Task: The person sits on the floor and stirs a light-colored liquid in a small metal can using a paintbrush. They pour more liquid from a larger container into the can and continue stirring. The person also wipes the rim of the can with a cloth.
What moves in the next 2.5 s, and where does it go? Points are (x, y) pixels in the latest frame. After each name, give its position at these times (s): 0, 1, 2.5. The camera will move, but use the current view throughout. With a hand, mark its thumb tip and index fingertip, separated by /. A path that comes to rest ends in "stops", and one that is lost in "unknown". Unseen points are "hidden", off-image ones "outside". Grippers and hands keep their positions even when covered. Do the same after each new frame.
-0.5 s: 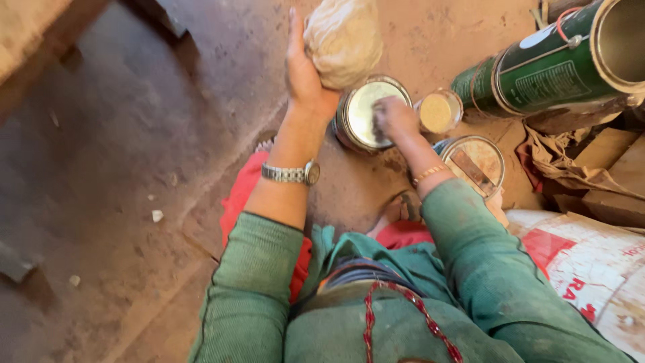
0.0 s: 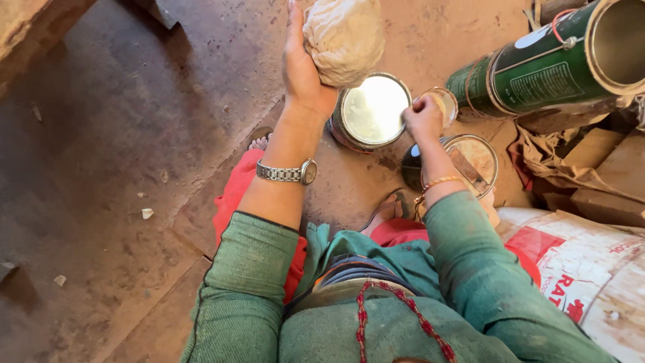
left hand: (294, 8)/outside (303, 5)/outside (373, 11)/(385, 25)
right hand: (406, 106)/(415, 103) (363, 143)/(363, 131) (447, 105)/(449, 103)

